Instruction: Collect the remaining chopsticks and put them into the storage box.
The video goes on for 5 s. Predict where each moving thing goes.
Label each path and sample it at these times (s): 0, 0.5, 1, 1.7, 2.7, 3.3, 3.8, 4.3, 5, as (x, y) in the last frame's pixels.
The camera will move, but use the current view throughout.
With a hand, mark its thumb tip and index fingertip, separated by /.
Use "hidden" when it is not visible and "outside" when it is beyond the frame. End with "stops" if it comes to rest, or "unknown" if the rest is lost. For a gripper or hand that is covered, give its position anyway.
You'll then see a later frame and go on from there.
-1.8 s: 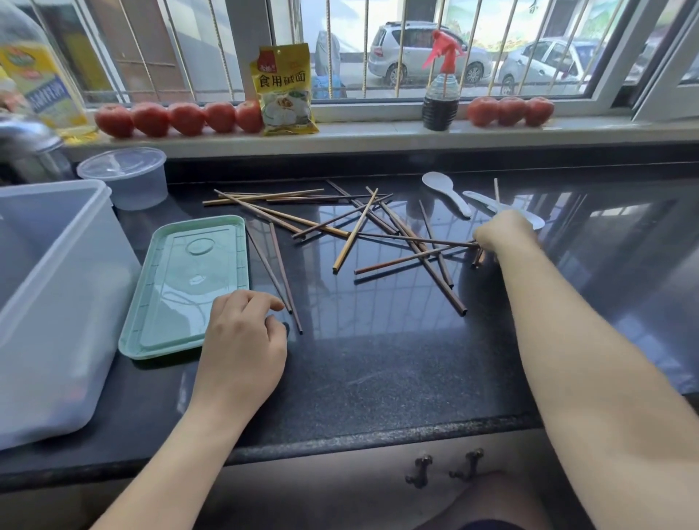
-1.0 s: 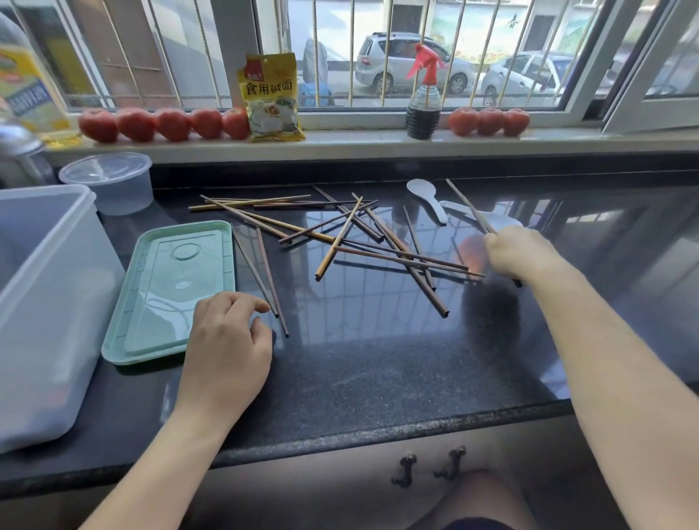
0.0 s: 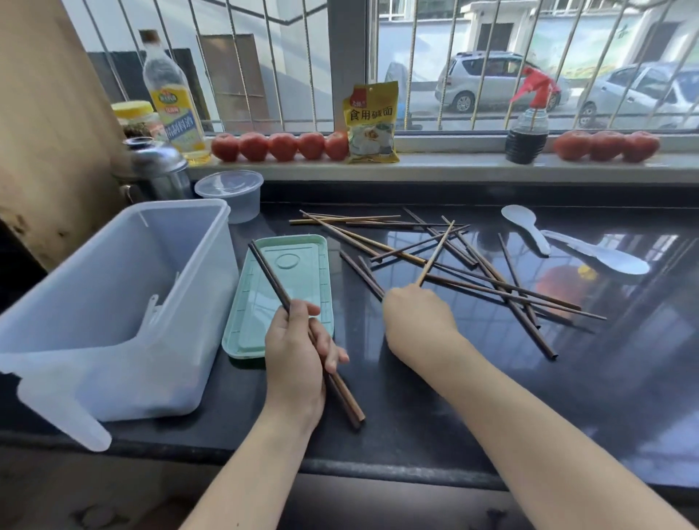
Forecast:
bundle of wooden chopsticks: (306, 331) (292, 296) (348, 278) (352, 266) (317, 267) (329, 266) (342, 262) (331, 253) (359, 259)
pair of brown chopsticks: (369, 282) (430, 334) hidden hidden hidden hidden hidden hidden hidden
left hand: (299, 300)/(316, 313) (301, 278)/(322, 290) (356, 252)/(366, 255) (351, 240)/(365, 240) (311, 248)/(319, 242) (323, 248)/(331, 243) (338, 237)/(349, 235) (327, 218)/(331, 232) (375, 242)/(371, 261)
right hand: (409, 314)/(402, 306) (515, 318)/(478, 315) (430, 249)/(435, 245) (366, 267)/(369, 260) (387, 254)/(388, 249) (384, 260)/(377, 245) (384, 219)/(377, 225) (482, 248)/(444, 262) (552, 344)/(559, 309)

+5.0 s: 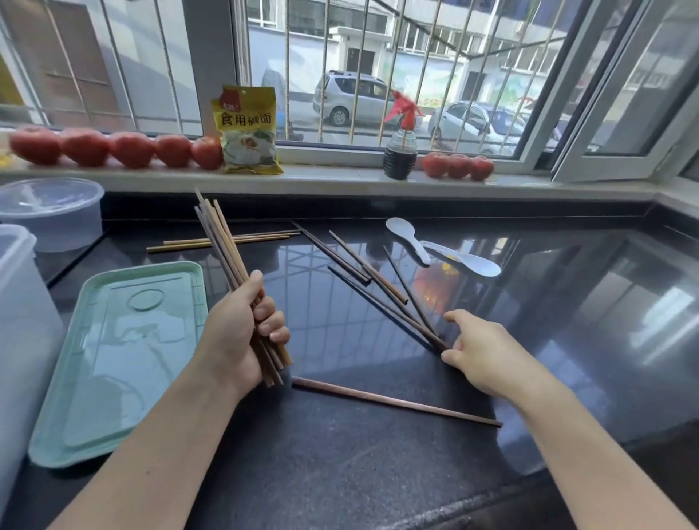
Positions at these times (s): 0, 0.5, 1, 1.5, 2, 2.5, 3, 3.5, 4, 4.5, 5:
bundle of wooden chopsticks: (245, 293) (250, 295) (248, 296) (253, 299) (257, 302) (259, 295) (255, 298) (227, 240) (255, 249) (231, 261) (257, 320)
reddish-brown chopstick: (393, 401) (393, 401) (393, 401) (393, 401) (393, 401) (393, 401) (393, 401) (393, 401) (393, 401) (391, 396) (424, 299)
small bunch of dark chopsticks: (410, 290) (432, 300) (383, 271) (464, 307) (477, 308) (455, 253) (378, 266) (392, 199) (285, 243) hidden hidden
left hand: (263, 269)/(260, 294) (269, 273)/(267, 296) (264, 273)/(262, 295) (271, 278)/(269, 298) (278, 283)/(274, 301) (278, 275)/(276, 293) (272, 277)/(269, 296) (256, 247)/(260, 260) (287, 253)/(273, 243) (256, 251)/(253, 267) (273, 290)/(269, 300)
right hand: (443, 353)/(445, 317) (429, 286)/(439, 300) (358, 267)/(370, 265) (463, 319)/(467, 299) (503, 321)/(502, 317) (476, 272)/(477, 267) (388, 276)/(389, 269) (380, 199)/(381, 212) (244, 271)/(235, 272) (352, 391)/(337, 380) (440, 309)/(404, 294)

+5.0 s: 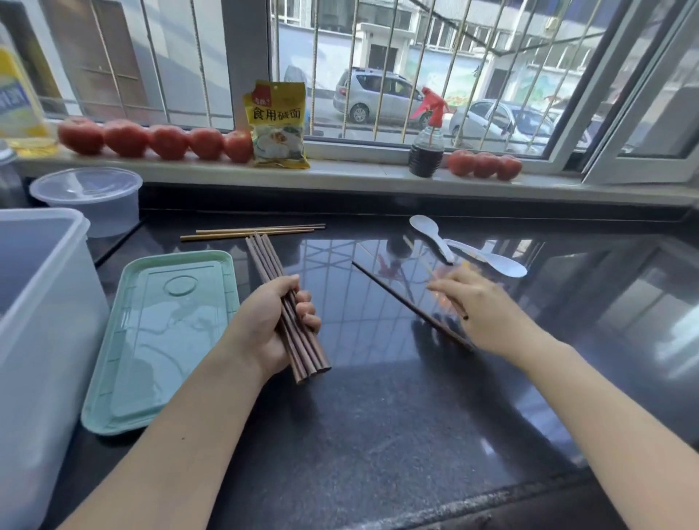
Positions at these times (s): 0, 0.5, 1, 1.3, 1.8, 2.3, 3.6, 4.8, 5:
bundle of wooden chopsticks: (286, 308) (279, 303) (249, 284) (226, 296) (220, 299) (222, 296) (287, 314) (273, 294) (265, 285)
dark brown chopstick: (413, 306) (394, 297) (304, 319) hidden hidden hidden hidden hidden hidden
pair of light wooden chopsticks: (251, 232) (251, 232) (251, 232) (251, 232) (312, 249) (353, 260) (460, 314) (433, 317) (442, 302)
left hand: (302, 280)/(298, 289) (291, 274)/(300, 282) (257, 257)/(259, 259) (221, 275)/(214, 271) (208, 282)/(203, 279) (224, 274)/(229, 273) (294, 287)/(291, 282) (302, 265)/(293, 267) (288, 253)/(281, 258)
right hand: (465, 306)/(429, 289) (406, 299)/(403, 300) (289, 311)/(287, 311) (209, 220)/(179, 225) (206, 242)/(193, 248) (364, 265)/(343, 266) (474, 329)/(470, 319) (435, 325)/(423, 334) (449, 306)/(444, 320)

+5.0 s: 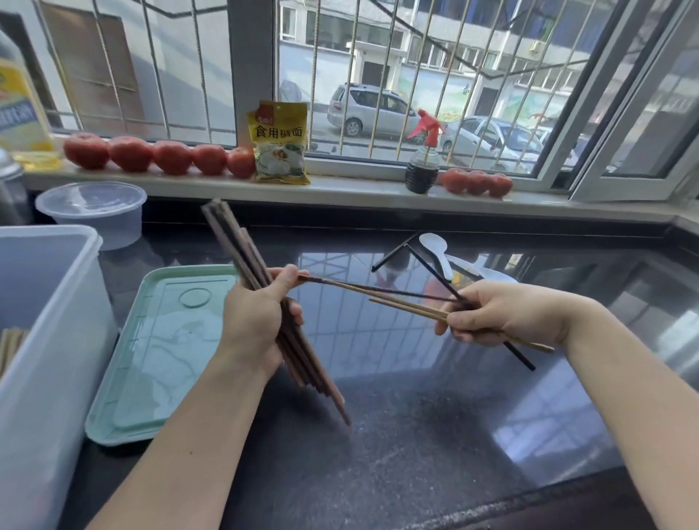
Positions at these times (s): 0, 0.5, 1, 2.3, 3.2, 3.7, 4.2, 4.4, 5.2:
bundle of wooden chopsticks: (271, 301) (304, 312) (325, 269) (294, 258) (287, 263) outside outside outside outside
pair of light wooden chopsticks: (442, 317) (412, 206) (383, 263) hidden hidden hidden hidden hidden hidden
thin black chopstick: (394, 252) (394, 252) (394, 252) (387, 267) hidden hidden hidden hidden hidden
left hand: (293, 269)/(287, 274) (338, 287)/(322, 289) (348, 279)/(340, 285) (318, 269)/(307, 286) (316, 282)/(312, 289) (110, 302)/(64, 323) outside outside outside
right hand: (448, 321)/(444, 334) (389, 195)/(371, 226) (360, 281)/(352, 287) (401, 282)/(403, 276) (354, 313)/(336, 296) (295, 305)/(283, 306) outside outside outside

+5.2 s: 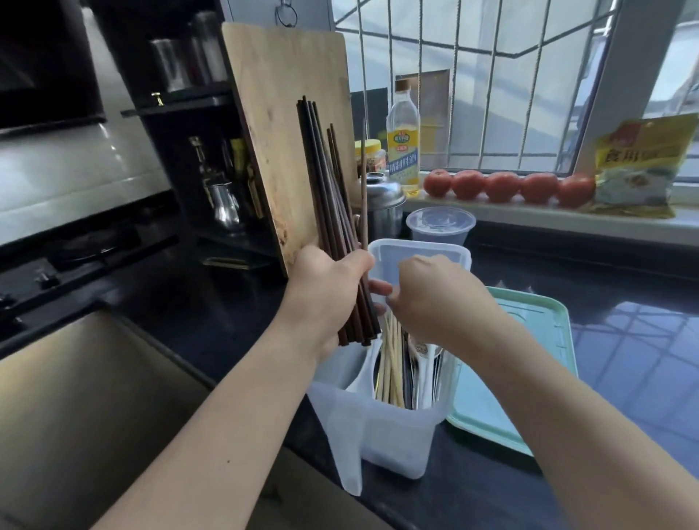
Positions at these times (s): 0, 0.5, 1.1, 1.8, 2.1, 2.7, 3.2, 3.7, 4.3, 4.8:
bundle of wooden chopsticks: (339, 229) (319, 212) (367, 227) (357, 224) (310, 208) (357, 224) (317, 220) (365, 221) (332, 230) (309, 214)
left hand: (368, 254)/(365, 256) (359, 242)/(358, 242) (400, 260)/(403, 256) (395, 261)/(390, 259) (353, 235)/(354, 243) (389, 259)/(395, 259) (355, 239)/(359, 243) (395, 259)/(403, 257) (364, 242)/(362, 247) (349, 235)/(350, 239)
right hand: (406, 286)/(415, 298) (414, 219)/(415, 226) (388, 225)/(385, 250) (403, 218)/(393, 247) (414, 233)/(423, 218) (381, 232)/(377, 250) (396, 287)/(399, 268) (392, 216)/(389, 242) (400, 287)/(420, 291) (430, 198)/(430, 191)

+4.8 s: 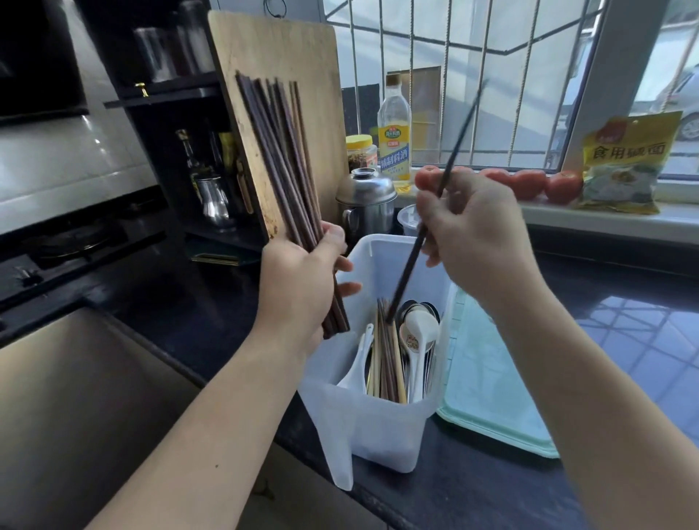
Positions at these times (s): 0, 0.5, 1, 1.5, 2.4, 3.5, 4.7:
bundle of wooden chopsticks: (297, 208) (331, 229) (306, 213) (316, 214) (238, 160) (389, 211) (311, 217)
left hand: (338, 229)/(339, 234) (354, 238)/(355, 242) (335, 228)/(336, 228) (344, 233)/(349, 235) (278, 160)/(279, 171) (425, 233)/(426, 248) (348, 235)/(353, 240)
right hand: (419, 192)/(419, 185) (378, 294)/(395, 305) (422, 190)/(422, 185) (384, 280)/(389, 285) (398, 237)/(402, 220) (411, 180)/(386, 211) (439, 182)/(444, 165)

